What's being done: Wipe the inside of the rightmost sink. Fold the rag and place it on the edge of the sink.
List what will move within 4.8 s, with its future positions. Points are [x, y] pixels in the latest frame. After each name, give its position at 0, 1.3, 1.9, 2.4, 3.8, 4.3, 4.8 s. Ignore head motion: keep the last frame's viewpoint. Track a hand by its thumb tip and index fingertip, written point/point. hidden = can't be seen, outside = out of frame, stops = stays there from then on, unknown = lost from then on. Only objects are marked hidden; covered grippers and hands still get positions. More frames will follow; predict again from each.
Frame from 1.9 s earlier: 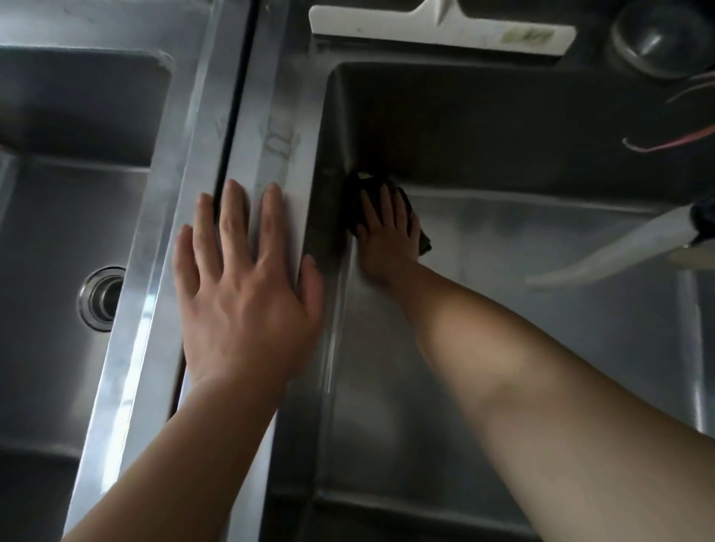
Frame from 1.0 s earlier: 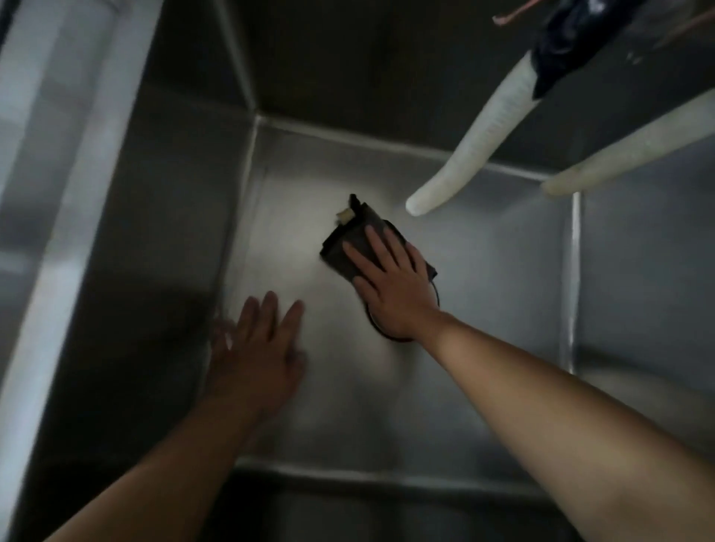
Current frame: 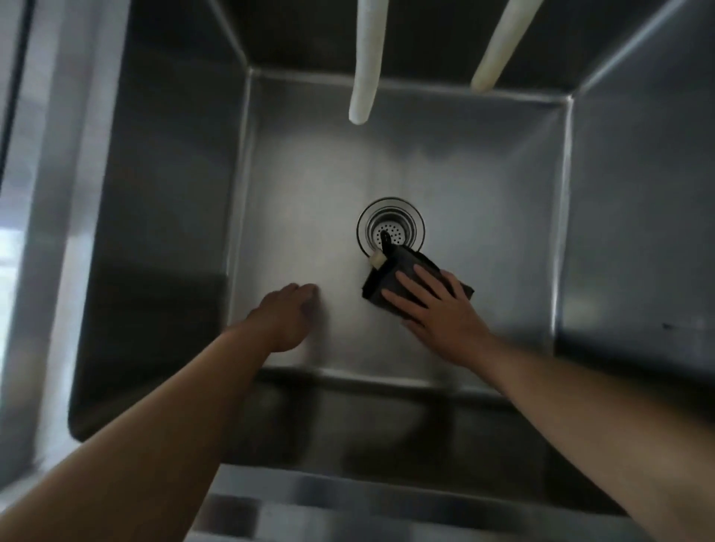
dark gray rag: [408, 280] hidden hidden outside hidden outside outside
right hand: [410, 320]/[392, 291] outside unknown

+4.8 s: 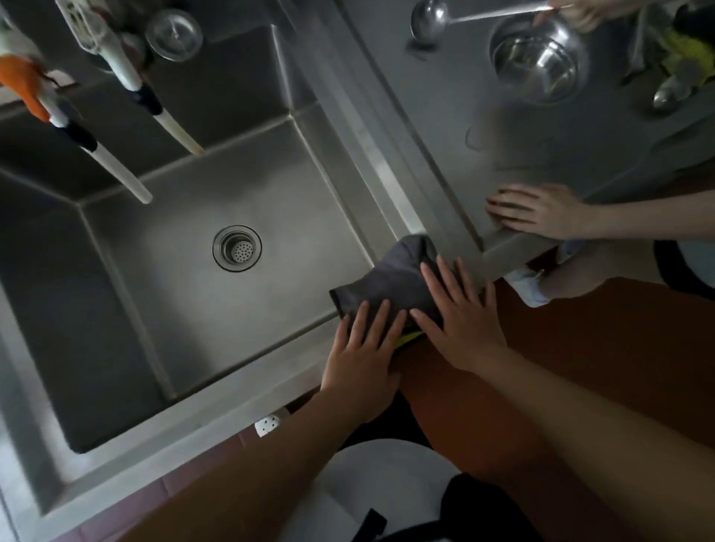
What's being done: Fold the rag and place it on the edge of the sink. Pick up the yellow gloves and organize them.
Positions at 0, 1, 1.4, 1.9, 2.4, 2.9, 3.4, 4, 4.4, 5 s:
dark gray rag: [391, 285] [405, 300] [417, 302] stops
left hand: [401, 369]/[402, 309] [391, 376]/[409, 350] [234, 389]/[224, 340] outside outside unknown
right hand: [415, 308]/[428, 265] [459, 306]/[478, 288] [261, 332]/[270, 293] outside outside unknown

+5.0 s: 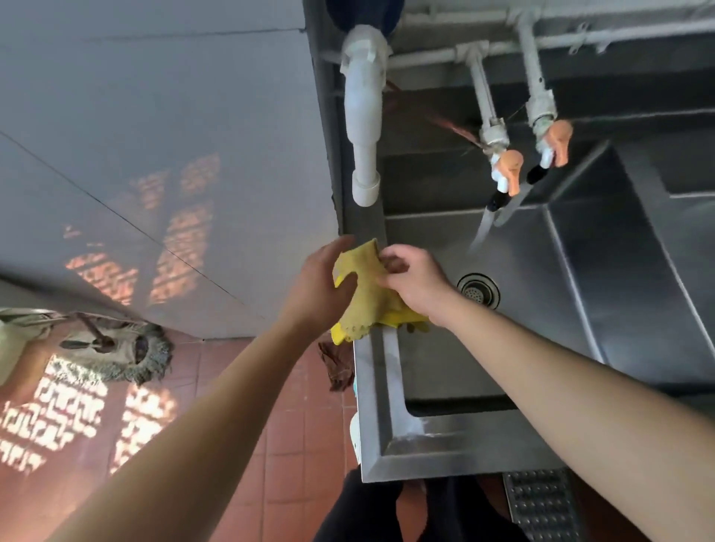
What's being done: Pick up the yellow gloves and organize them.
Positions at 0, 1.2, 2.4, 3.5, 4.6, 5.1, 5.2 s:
ragged yellow cloth: [364, 291] outside outside outside outside outside outside
left hand: [353, 273]/[351, 234] outside outside outside outside outside outside
right hand: [377, 277]/[374, 261] outside outside outside outside outside outside

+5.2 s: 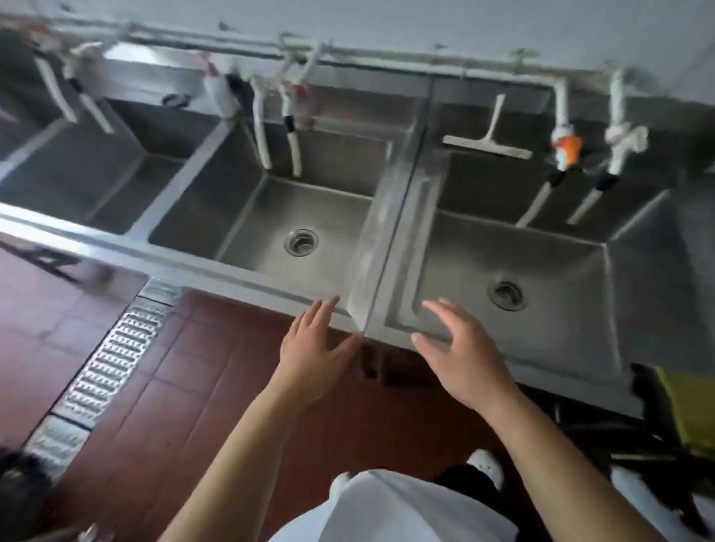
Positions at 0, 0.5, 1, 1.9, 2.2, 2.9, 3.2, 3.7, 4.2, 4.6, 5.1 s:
left hand: [355, 330]/[330, 292] [50, 351]/[12, 335] outside outside outside outside outside outside outside outside outside
right hand: [410, 333]/[418, 299] [113, 303]/[116, 276] outside outside outside outside outside outside outside outside outside

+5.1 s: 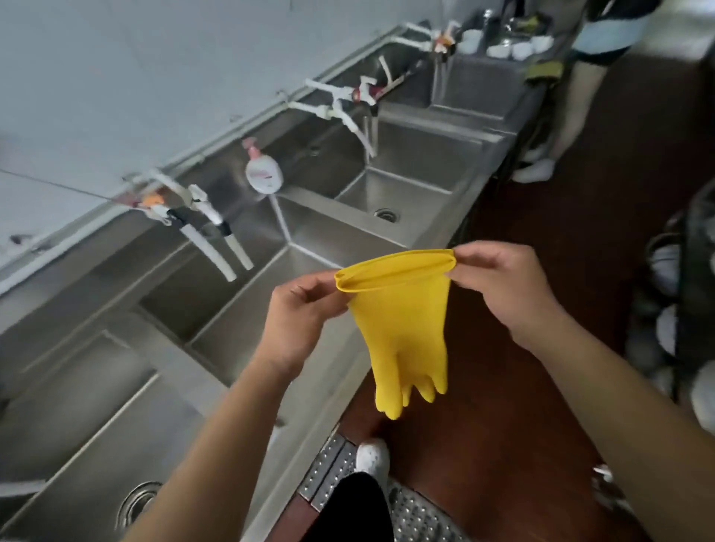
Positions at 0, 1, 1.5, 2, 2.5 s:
yellow rubber gloves: [402, 326] [586, 102] [575, 71] [562, 70] [526, 101]
left hand: [346, 300]/[352, 285] [570, 68]/[576, 59] [563, 44]/[569, 36] [558, 48]/[562, 39] [517, 71]/[513, 71]
right hand: [439, 269]/[435, 256] [636, 49]/[633, 44] [608, 26]/[606, 24] [583, 30]/[578, 29] [522, 58]/[518, 59]

